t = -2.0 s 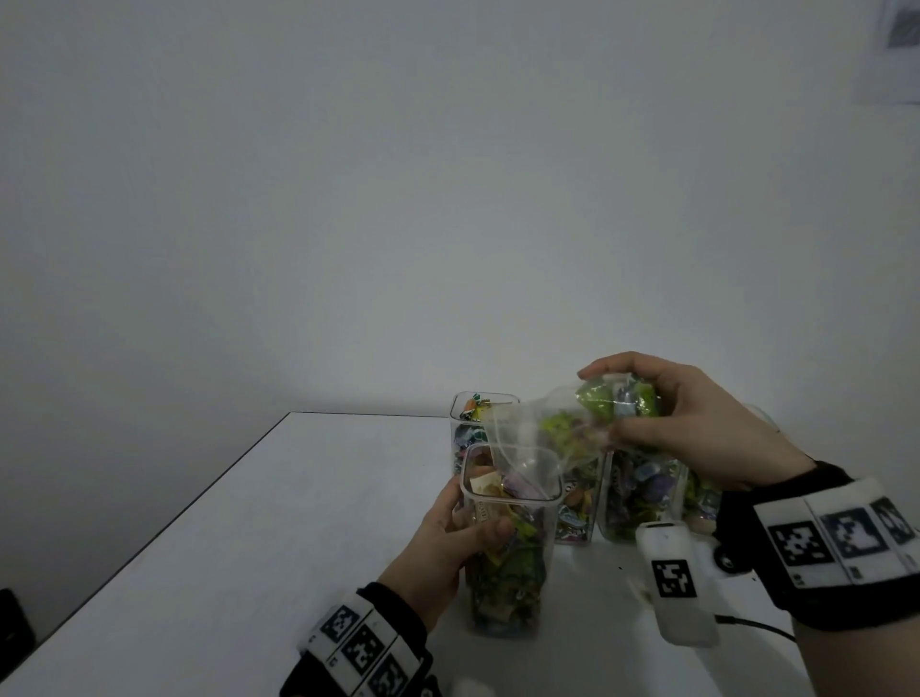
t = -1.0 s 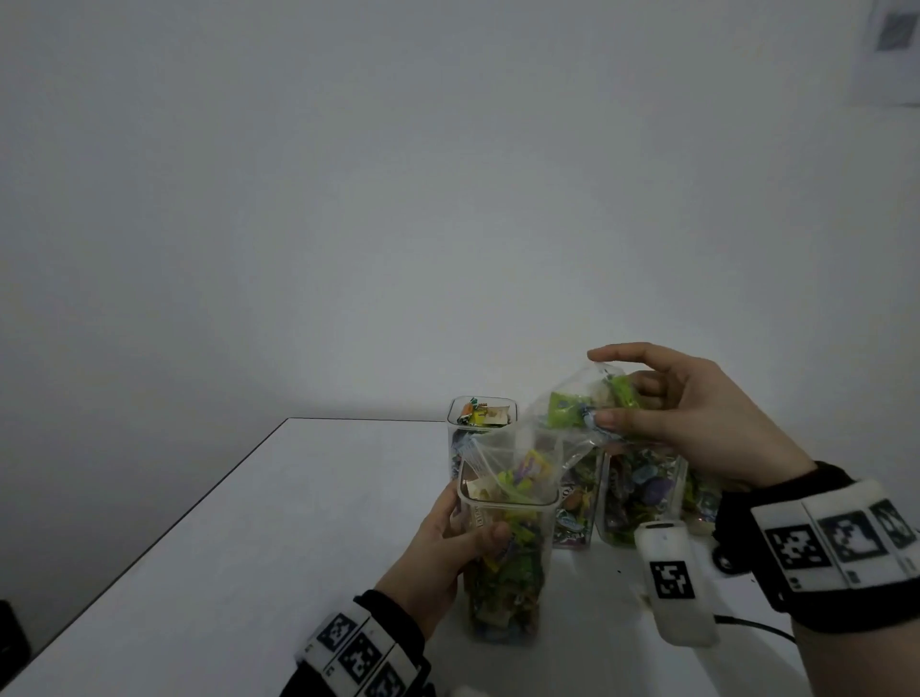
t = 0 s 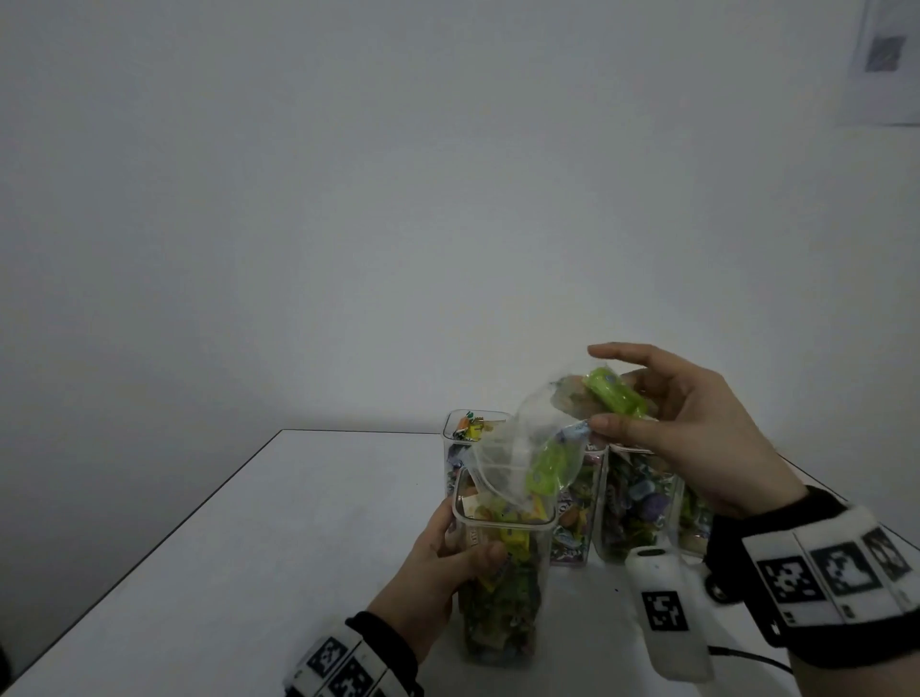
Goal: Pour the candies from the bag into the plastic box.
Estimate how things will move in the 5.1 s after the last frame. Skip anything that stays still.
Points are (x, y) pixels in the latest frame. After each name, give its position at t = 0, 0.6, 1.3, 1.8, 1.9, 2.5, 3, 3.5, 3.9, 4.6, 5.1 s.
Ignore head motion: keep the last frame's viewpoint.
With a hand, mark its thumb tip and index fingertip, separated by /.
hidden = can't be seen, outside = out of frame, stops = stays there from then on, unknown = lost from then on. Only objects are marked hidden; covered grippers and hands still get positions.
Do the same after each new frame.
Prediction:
clear plastic box of mostly green candies: (505, 568) (504, 569) (504, 569) (503, 569) (503, 569) (499, 570) (509, 570) (521, 599) (519, 594) (532, 583) (530, 603)
clear zip bag: (549, 438) (543, 440) (542, 434) (538, 419) (544, 407) (645, 380) (640, 622) (617, 679) stops
clear zip bag of mixed candies: hidden hidden hidden (825, 549) (825, 549) (825, 549) (825, 549) (825, 549) (825, 549) (786, 518) outside
left hand: (513, 571)/(499, 497) (518, 573)/(501, 494) (516, 567)/(497, 494) (516, 573)/(503, 497) (518, 569)/(503, 497) (510, 552)/(495, 495) (507, 551)/(503, 490) (534, 573)/(525, 507) (526, 573)/(523, 507) (536, 586)/(523, 511) (526, 585)/(504, 504)
right hand: (588, 427)/(586, 359) (590, 417)/(590, 388) (597, 411)/(612, 392) (556, 435)/(552, 400) (558, 417)/(562, 408) (657, 364)/(679, 307) (668, 615)/(648, 561) (689, 622)/(687, 606) (808, 493)/(804, 460) (794, 522)/(803, 504) (876, 357)/(874, 362)

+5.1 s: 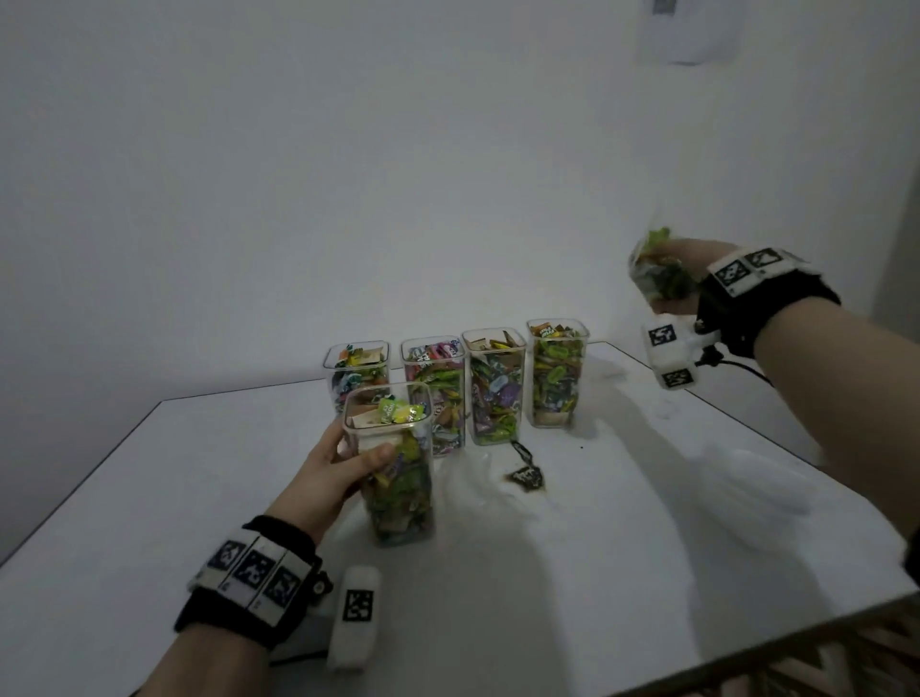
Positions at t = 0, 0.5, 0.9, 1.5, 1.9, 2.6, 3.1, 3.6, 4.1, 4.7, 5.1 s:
clear plastic box of mostly green candies: (394, 464) (341, 501) (326, 532) (299, 496) (299, 496) (299, 496) (299, 496) (299, 496) (299, 496) (325, 515) (349, 569)
clear zip bag of mixed candies: (658, 267) (566, 469) (478, 577) outside outside outside outside outside (412, 626) (439, 618) (447, 608)
left hand: (393, 456)/(382, 410) (359, 473)/(330, 424) (323, 471)/(277, 443) (433, 552)/(429, 523) (465, 574)/(446, 511) (422, 547)/(428, 494) (413, 553)/(428, 514) (369, 522)/(386, 543) (367, 473)/(364, 472) (357, 485)/(310, 440) (371, 554)/(333, 471)
right hand: (644, 253)/(648, 259) (548, 390)/(531, 388) (476, 490)/(466, 499) (460, 549)/(444, 505) (428, 547)/(442, 498) (441, 548)/(421, 506) (452, 559)/(429, 525) (478, 478)/(463, 488) (416, 635)/(409, 562) (436, 596)/(432, 560) (444, 572)/(443, 555)

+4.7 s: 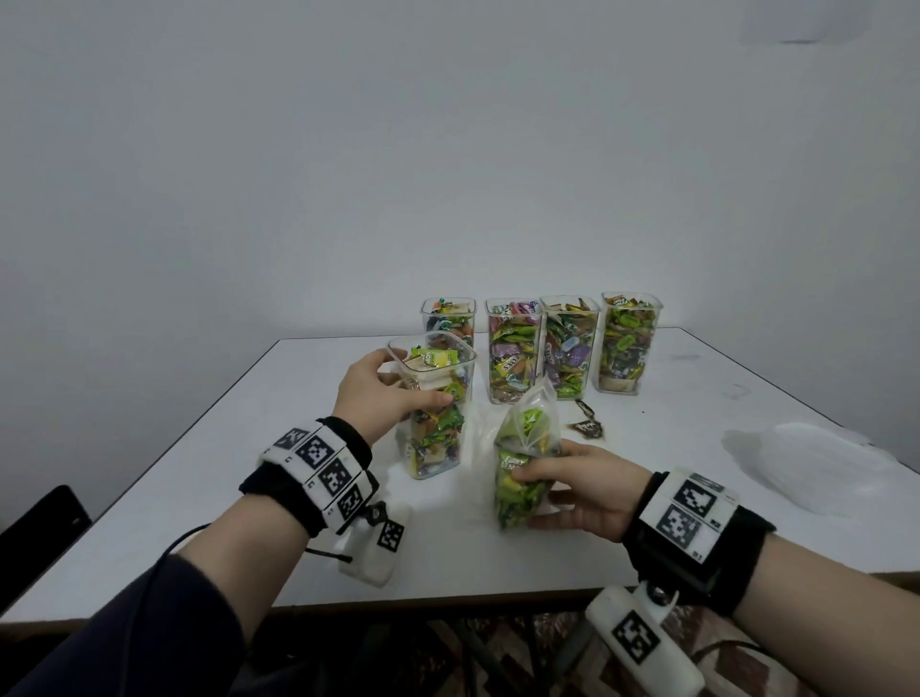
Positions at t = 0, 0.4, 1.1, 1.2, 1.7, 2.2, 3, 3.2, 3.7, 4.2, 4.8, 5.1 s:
clear plastic box of mostly green candies: (431, 407) (456, 431) (466, 458) (468, 458) (470, 462) (470, 469) (468, 459) (468, 459) (468, 459) (468, 449) stops
clear zip bag of mixed candies: (525, 457) (532, 450) (557, 447) (568, 433) (562, 342) (539, 342) (511, 348) (503, 349) (495, 354) (494, 346) (501, 345) (505, 350)
left hand: (452, 395)/(417, 360) (467, 433)/(440, 376) (476, 467)/(451, 400) (474, 469)/(452, 400) (492, 462)/(499, 388) (479, 457)/(459, 450) (501, 389)/(477, 284) (484, 382)/(476, 305) (482, 431)/(444, 350) (477, 423)/(438, 355) (476, 428)/(458, 368) (476, 385)/(466, 360)
right hand: (509, 485)/(506, 460) (515, 471)/(515, 459) (541, 456)/(536, 446) (551, 441)/(545, 432) (526, 352)/(538, 314) (523, 371)/(523, 326) (510, 374)/(491, 334) (503, 384)/(484, 335) (480, 366)/(477, 338) (491, 355)/(471, 305) (477, 368)/(483, 313) (496, 361)/(485, 323)

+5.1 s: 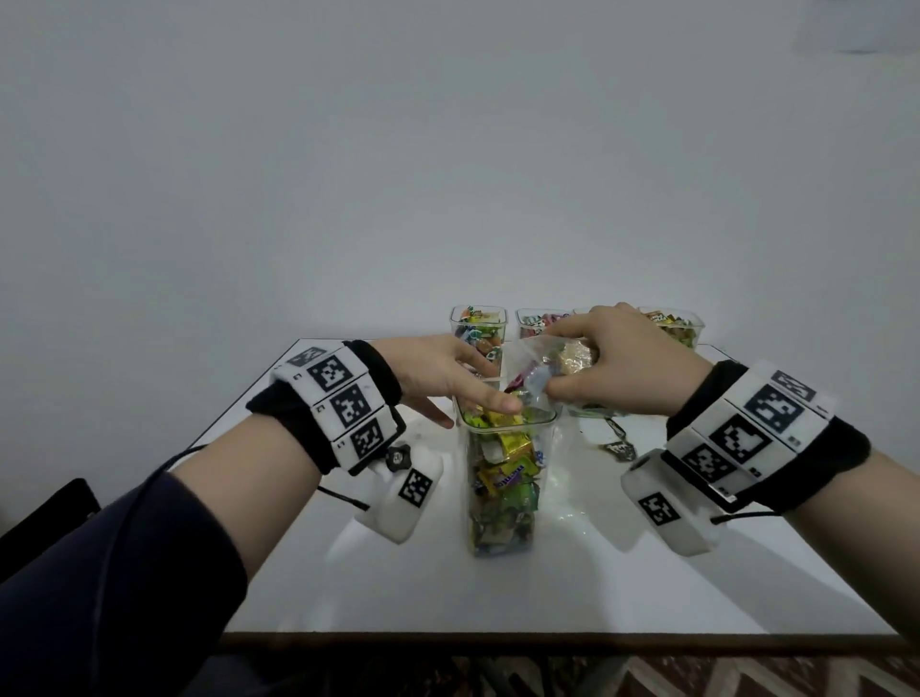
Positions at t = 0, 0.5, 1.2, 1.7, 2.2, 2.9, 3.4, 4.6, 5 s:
clear zip bag of mixed candies: (546, 368) (533, 364) (534, 346) (525, 341) (532, 349) (545, 343) (529, 343) (528, 350) (535, 346)
left hand: (521, 407)/(501, 375) (507, 444)/(489, 391) (516, 431)/(489, 380) (513, 428)/(493, 379) (514, 428)/(493, 378) (511, 430)/(495, 379) (512, 429)/(499, 380) (513, 427)/(495, 379) (515, 425)/(488, 376)
right hand: (538, 380)/(525, 338) (537, 381)/(509, 340) (523, 387)/(521, 308) (516, 387)/(510, 312) (525, 401)/(538, 345) (530, 398)/(527, 319) (512, 388)/(545, 346) (533, 389)/(511, 321) (547, 360)/(555, 346)

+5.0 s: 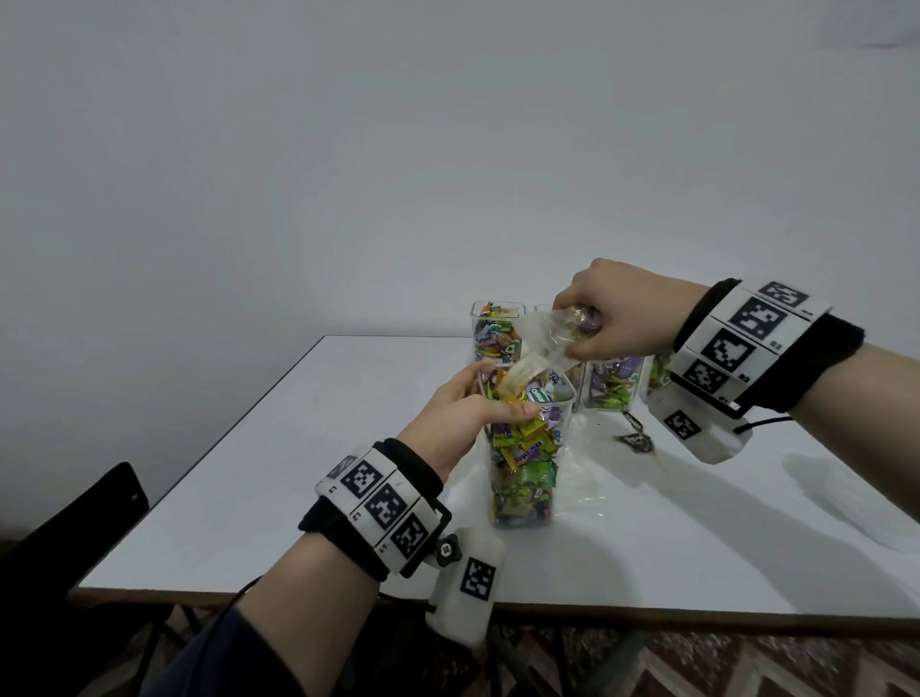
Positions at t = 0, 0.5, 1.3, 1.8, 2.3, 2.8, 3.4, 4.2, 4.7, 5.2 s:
clear plastic box of mostly green candies: (525, 448) (527, 446) (545, 446) (513, 415) (447, 370) (437, 343) (440, 327) stops
clear zip bag of mixed candies: (553, 336) (580, 302) (602, 408) (587, 425) (587, 421) (585, 424) (589, 420) (588, 420) (586, 425) (617, 420)
clear plastic box of multicolored candies: (496, 332) (496, 332) (496, 332) (496, 332) (496, 332) (496, 332) (496, 332) (512, 358) (556, 405) (562, 419)
left hand: (535, 410)/(508, 366) (533, 382)/(506, 334) (591, 392)/(549, 326) (542, 405)/(459, 340) (462, 356)/(409, 316) (449, 328)/(408, 302) (504, 327)/(457, 295) (524, 337)/(461, 313) (553, 390)/(490, 345) (556, 399)/(502, 361)
right hand: (565, 349)/(573, 336) (567, 321)/(565, 312) (595, 367)/(578, 391) (587, 388)/(566, 407) (584, 387)/(561, 403) (582, 388)/(562, 401) (585, 391)/(568, 405) (585, 388)/(568, 399) (584, 396)/(562, 404) (617, 390)/(609, 401)

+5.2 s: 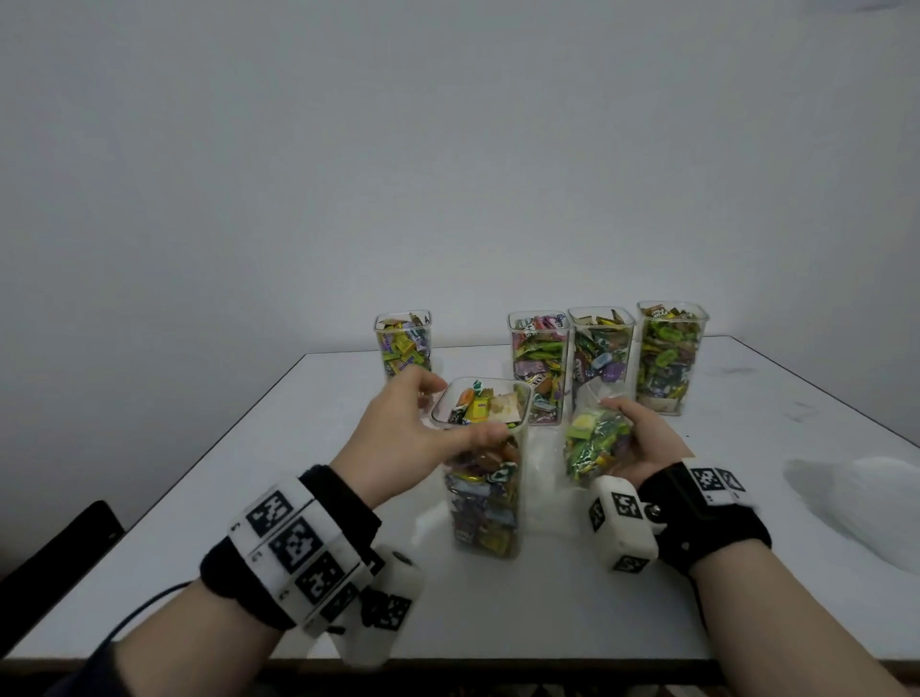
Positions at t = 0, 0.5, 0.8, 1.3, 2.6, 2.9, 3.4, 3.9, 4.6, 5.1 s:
clear zip bag of mixed candies: (597, 435) (602, 437) (611, 402) (575, 366) (505, 365) (506, 369) (505, 368) (508, 360) (514, 361) (510, 342)
clear plastic box of multicolored candies: (483, 469) (479, 491) (476, 485) (472, 497) (433, 518) (430, 510) (426, 506) (408, 506) stops
left hand: (504, 430)/(456, 384) (509, 413)/(516, 413) (508, 423)/(513, 422) (518, 418)/(519, 405) (515, 398)/(491, 317) (494, 398)/(484, 333) (509, 405)/(476, 335) (503, 395)/(466, 324) (498, 394)/(474, 351) (504, 398)/(462, 332)
right hand: (596, 402)/(585, 415) (600, 408)/(587, 419) (605, 373)/(595, 379) (543, 388)/(535, 345) (505, 390)/(486, 338) (540, 392)/(489, 340) (533, 373)/(487, 338) (535, 384)/(479, 319) (537, 393)/(490, 334) (537, 378)/(499, 305)

